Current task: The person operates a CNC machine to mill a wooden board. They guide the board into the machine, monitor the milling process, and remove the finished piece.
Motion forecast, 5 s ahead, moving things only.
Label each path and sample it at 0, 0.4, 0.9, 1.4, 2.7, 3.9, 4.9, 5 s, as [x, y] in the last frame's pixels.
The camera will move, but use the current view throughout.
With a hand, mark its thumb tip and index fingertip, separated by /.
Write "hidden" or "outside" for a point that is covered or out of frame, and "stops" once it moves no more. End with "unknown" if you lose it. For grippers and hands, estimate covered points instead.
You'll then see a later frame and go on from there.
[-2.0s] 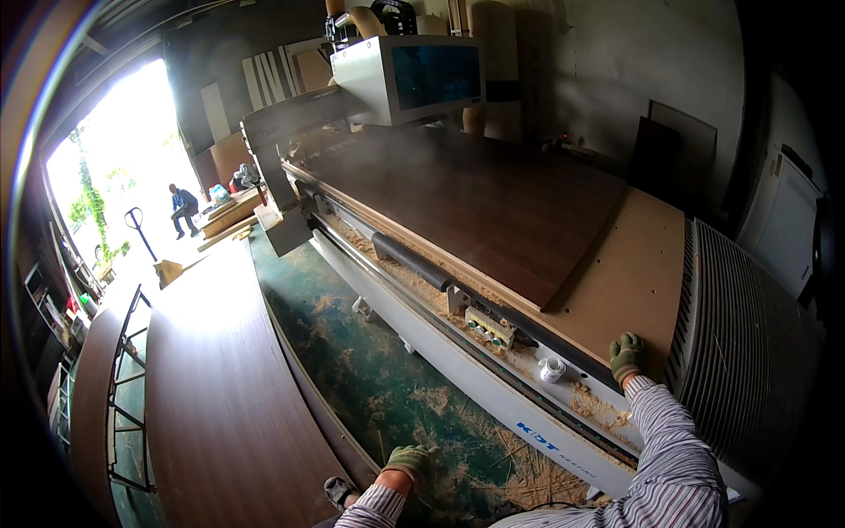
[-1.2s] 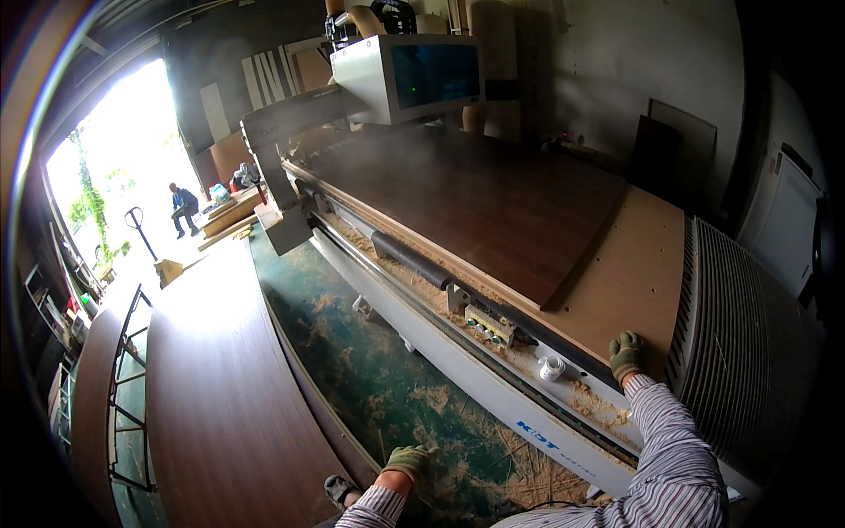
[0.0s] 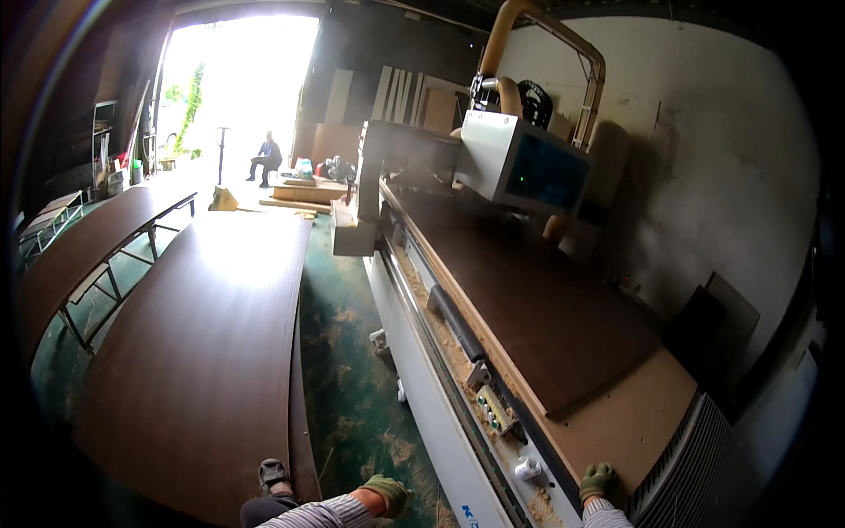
left hand: [404, 509]/[403, 499] [399, 501]/[402, 494] [394, 500]/[401, 489] [396, 504]/[399, 489] [386, 505]/[401, 491] [389, 508]/[401, 493] [403, 511]/[404, 494] [402, 511]/[404, 494]

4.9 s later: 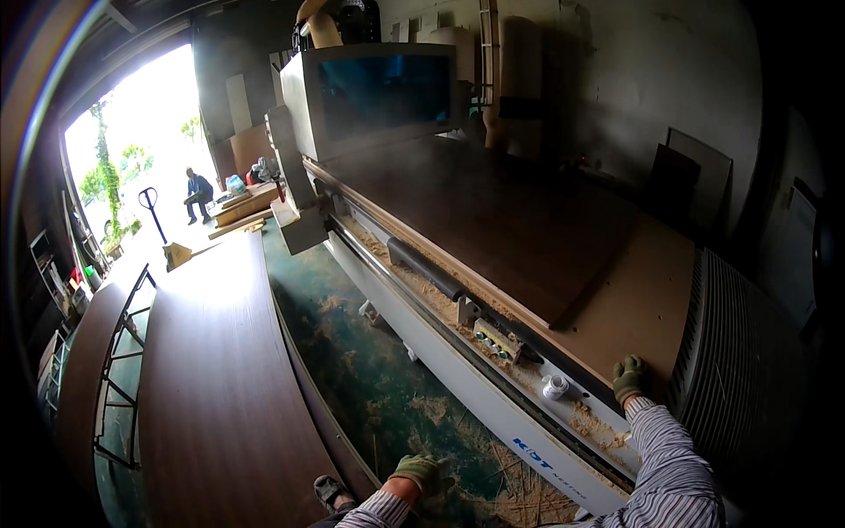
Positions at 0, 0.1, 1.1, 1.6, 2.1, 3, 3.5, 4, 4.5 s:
left hand: [451, 479]/[446, 460] [451, 479]/[446, 460] [448, 477]/[444, 458] [443, 480]/[444, 459] [449, 478]/[441, 460] [438, 475]/[442, 456] [445, 475]/[439, 457] [341, 475]/[322, 451] outside

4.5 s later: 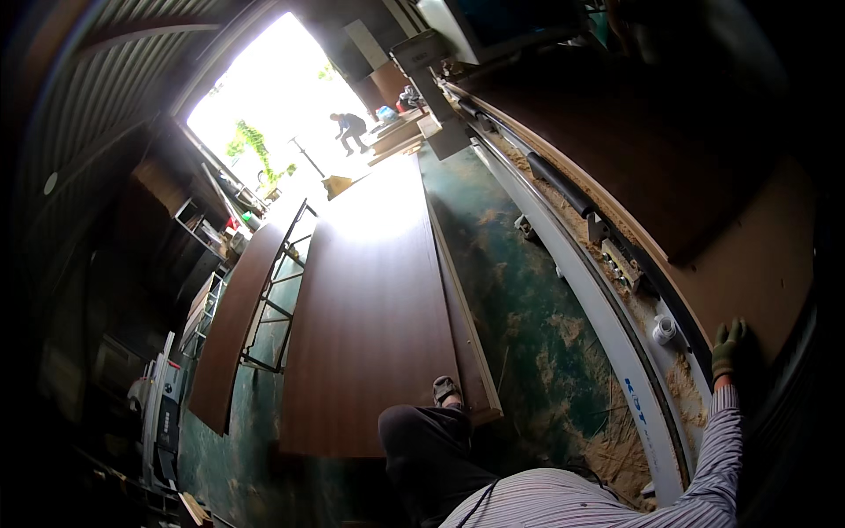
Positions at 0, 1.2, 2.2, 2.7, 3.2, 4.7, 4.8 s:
left hand: [410, 510]/[396, 497] [408, 512]/[400, 510] [398, 515]/[395, 518] [460, 394]/[452, 377] [501, 395]/[495, 389] [471, 407]/[475, 390] [476, 406]/[481, 391]

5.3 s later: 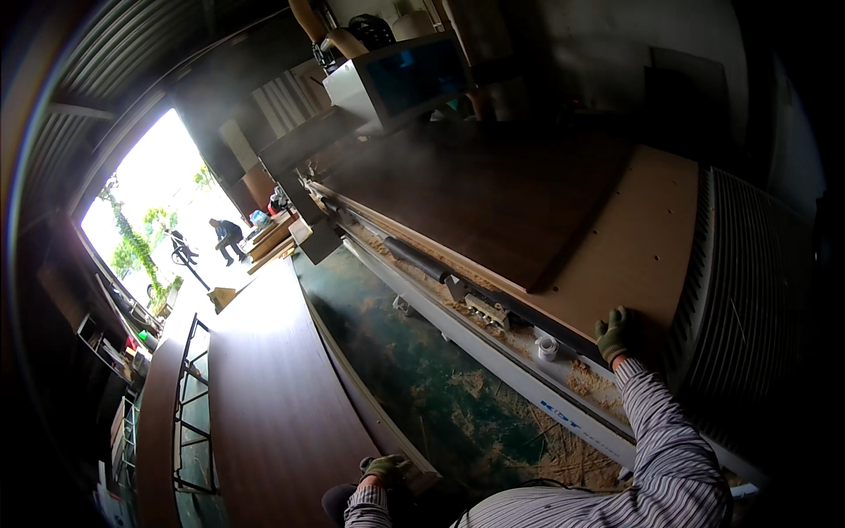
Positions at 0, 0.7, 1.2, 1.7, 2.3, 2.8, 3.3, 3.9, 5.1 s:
left hand: [407, 476]/[408, 465] [415, 464]/[406, 460] stops

